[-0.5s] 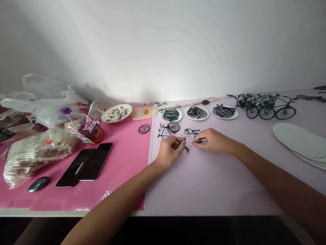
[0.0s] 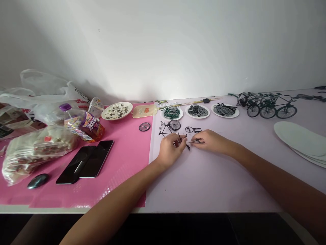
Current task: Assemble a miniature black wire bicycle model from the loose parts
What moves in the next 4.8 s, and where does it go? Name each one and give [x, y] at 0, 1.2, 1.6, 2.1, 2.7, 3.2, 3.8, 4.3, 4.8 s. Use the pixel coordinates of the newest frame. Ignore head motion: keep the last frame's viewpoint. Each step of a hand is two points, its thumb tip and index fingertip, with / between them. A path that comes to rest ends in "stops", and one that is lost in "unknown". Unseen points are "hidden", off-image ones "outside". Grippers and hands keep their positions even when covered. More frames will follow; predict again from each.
small black screwdriver: [198, 140] [197, 132] [196, 134] [194, 135] stops
left hand: [185, 139]/[187, 140] [188, 137]/[186, 140] [193, 141]/[191, 144] [192, 140]/[190, 144] [193, 141]/[192, 144] [184, 137]/[185, 139] [183, 137]/[185, 140] [184, 136]/[185, 140] [186, 139]/[186, 144]
right hand: [192, 145]/[193, 146] [191, 132]/[192, 134] [189, 134]/[190, 138] [188, 135]/[189, 139] [188, 136]/[190, 139] [188, 136]/[187, 137] [188, 138]/[182, 134] stops

